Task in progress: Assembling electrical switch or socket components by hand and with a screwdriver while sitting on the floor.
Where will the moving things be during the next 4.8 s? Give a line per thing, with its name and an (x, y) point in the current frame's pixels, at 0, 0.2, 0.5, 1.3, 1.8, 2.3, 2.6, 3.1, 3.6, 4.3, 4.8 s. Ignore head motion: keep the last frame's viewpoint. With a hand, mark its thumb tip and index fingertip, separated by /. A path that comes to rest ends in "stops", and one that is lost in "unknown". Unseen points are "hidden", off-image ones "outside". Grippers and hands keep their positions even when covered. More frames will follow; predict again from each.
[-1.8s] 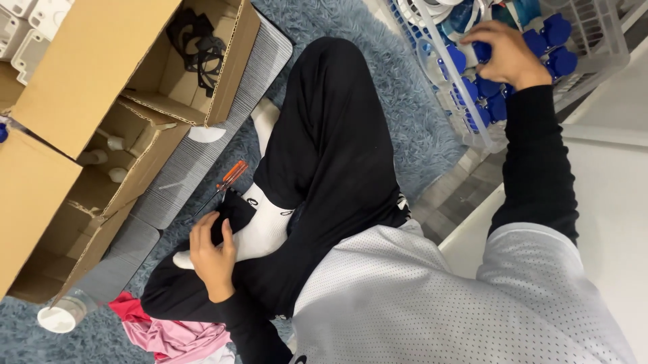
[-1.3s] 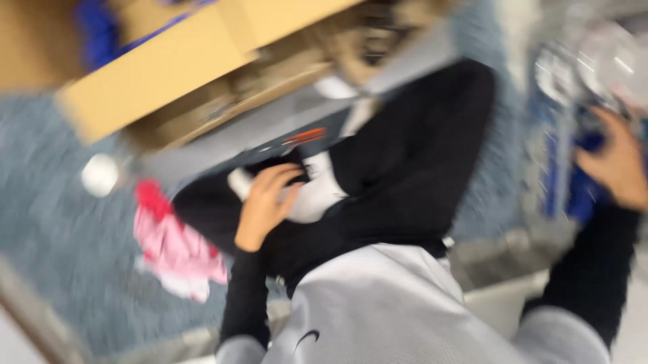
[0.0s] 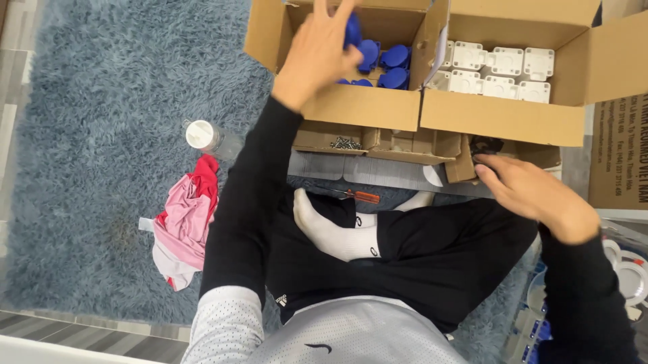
blue flip-lid socket with black core: (350, 30) (370, 95) (361, 182) (373, 177) (373, 173) (375, 168) stops
black rubber gasket: hidden hidden hidden (481, 155) (426, 179) (398, 183) (382, 193) (374, 194) (370, 199) (377, 173) (378, 173)
left hand: (344, 50)/outside (366, 119)/(375, 74) (359, 199)/(349, 174) (381, 192)/(376, 166) (381, 188)/(370, 163) (383, 187)/(371, 159) (374, 195)/(378, 186) (365, 190)/(368, 184) (357, 188)/(364, 184) (365, 174)/(374, 174) (363, 176)/(373, 175)
right hand: (479, 170)/(476, 157) (479, 154)/(472, 148) (474, 155)/(473, 151) (493, 158)/(494, 155) (441, 181)/(443, 178) (416, 183)/(414, 179) (392, 193)/(391, 189) (382, 203)/(383, 197) (379, 203)/(379, 198) (387, 181)/(386, 178) (386, 178)/(385, 176)

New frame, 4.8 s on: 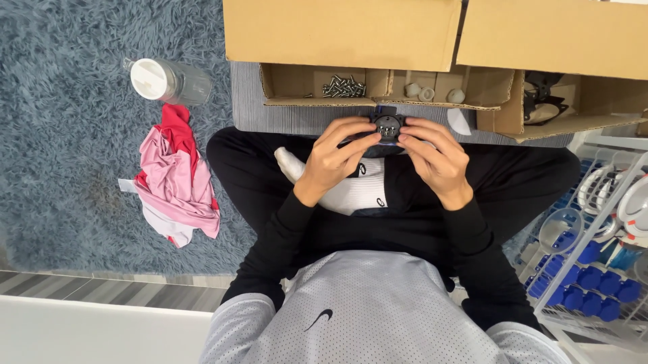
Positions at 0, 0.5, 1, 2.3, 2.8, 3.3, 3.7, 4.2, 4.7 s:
blue flip-lid socket with black core: (388, 126) (388, 128) (387, 132) (385, 129) (387, 130) (375, 134) (375, 134) (366, 148) (347, 171)
black rubber gasket: (388, 131) (388, 132) (387, 137) (385, 132) (386, 133) (374, 137) (374, 136) (366, 149) (347, 172)
white socket housing: hidden hidden hidden hidden hidden hidden hidden outside (496, 175)
left hand: (368, 136)/(382, 136) (376, 140)/(380, 139) (369, 144)/(376, 146) (384, 144)/(376, 111) (384, 144)/(375, 106) (384, 150)/(377, 111) (380, 154)/(377, 113) (376, 165)/(367, 128) (353, 187)/(352, 142)
right hand: (399, 136)/(398, 135) (401, 139)/(398, 138) (403, 143)/(395, 143) (399, 140)/(394, 141) (408, 147)/(410, 145) outside outside outside (527, 179)/(513, 144)

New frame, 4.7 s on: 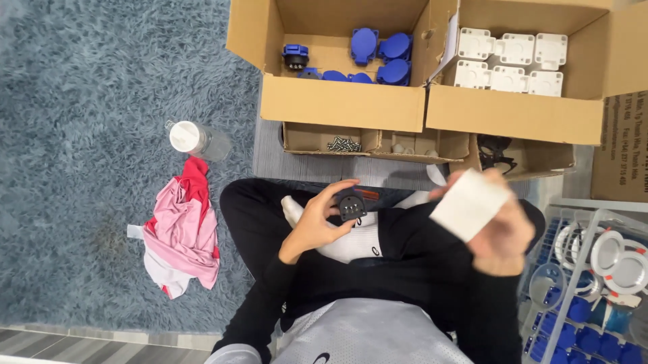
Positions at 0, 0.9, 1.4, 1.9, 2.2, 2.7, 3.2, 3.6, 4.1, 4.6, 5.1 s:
blue flip-lid socket with black core: (350, 207) (379, 216) (383, 220) (379, 216) (380, 217) (376, 217) (373, 217) (372, 223) (361, 232) (354, 241) (351, 238)
white socket housing: (469, 204) (400, 211) (404, 216) (399, 213) (400, 213) (383, 198) (375, 196) (373, 202) (368, 216) (362, 225) (359, 221)
left hand: (356, 223)/(355, 184) (382, 230)/(385, 199) (390, 230)/(393, 205) (388, 232)/(388, 202) (389, 238)/(387, 203) (392, 233)/(379, 180) (391, 235)/(372, 177) (387, 239)/(371, 183) (375, 247)/(366, 200) (369, 253)/(361, 213) (364, 249)/(357, 209)
right hand: (492, 205)/(478, 180) (385, 229)/(395, 185) (383, 231)/(390, 192) (382, 228)/(385, 191) (380, 228)/(386, 191) (373, 224)/(381, 192) (388, 222)/(385, 190) (380, 227)/(384, 198) (400, 164)/(400, 147) (390, 137)/(419, 152) (405, 152)/(413, 151)

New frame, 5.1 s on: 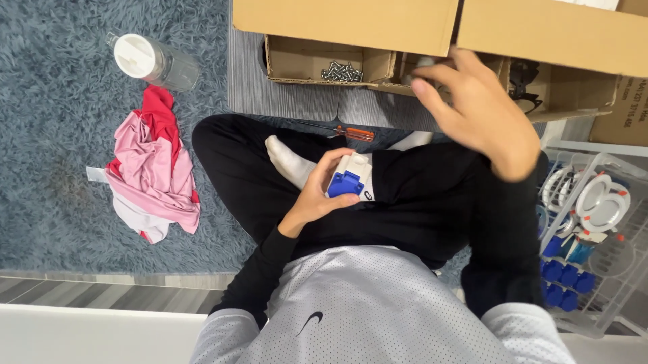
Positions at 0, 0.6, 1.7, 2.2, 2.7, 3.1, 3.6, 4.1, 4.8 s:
blue flip-lid socket with black core: (345, 185) (341, 170) (357, 184) (355, 200) (357, 165) (359, 135) (397, 118) (399, 110) (404, 112)
white socket housing: (354, 167) (353, 153) (356, 162) (366, 182) (372, 171) (363, 138) (388, 121) (390, 113) (386, 114)
small white cap: hidden (397, 158) (380, 161) (380, 165) (384, 147) (387, 132) hidden hidden hidden
orange-handled screwdriver: (352, 132) (352, 132) (352, 132) (352, 132) (352, 132) (357, 138) (363, 144) (369, 151) (495, 174)
left hand: (359, 198)/(353, 152) (357, 183)/(348, 132) (373, 195)/(353, 141) (368, 192)/(377, 166) (367, 181)/(382, 180) (389, 165)/(369, 125) (409, 147)/(397, 98) (408, 140)/(385, 90) (328, 128)/(320, 125)
right hand: (419, 83)/(427, 81) (401, 161)/(402, 146) (378, 162)/(380, 157) (387, 157)/(377, 173) (373, 146)/(371, 163) (347, 128)/(349, 136) (337, 135)/(339, 129) (357, 150)/(357, 139) (525, 177)/(554, 174)

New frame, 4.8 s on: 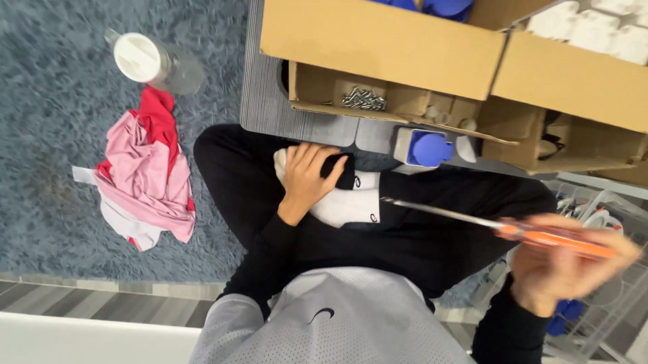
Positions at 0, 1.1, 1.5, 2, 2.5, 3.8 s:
orange-handled screwdriver: (526, 233) (466, 103) (522, 165) (499, 245) (502, 258) (501, 283)
small metal screws: hidden hidden (368, 95) (359, 203) (362, 212) (364, 203)
left hand: (344, 156)/(336, 153) (350, 155)/(337, 155) (342, 169)/(337, 163) (360, 211)/(358, 195) (364, 214)/(364, 212) (345, 189)/(346, 184)
right hand: (553, 235)/(584, 236) (505, 135)/(546, 116) (567, 183)/(601, 177) (522, 237)/(534, 224) (522, 249)/(534, 235) (499, 274)/(526, 272)

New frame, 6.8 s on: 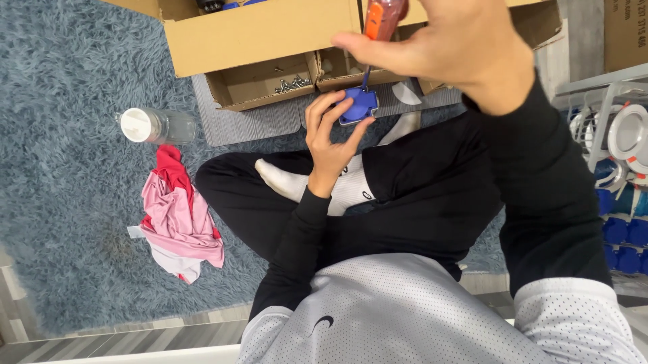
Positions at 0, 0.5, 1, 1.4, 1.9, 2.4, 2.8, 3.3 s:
orange-handled screwdriver: hidden (378, 40) (378, 33) (376, 50) (383, 42) (390, 50) (387, 48) (393, 54)

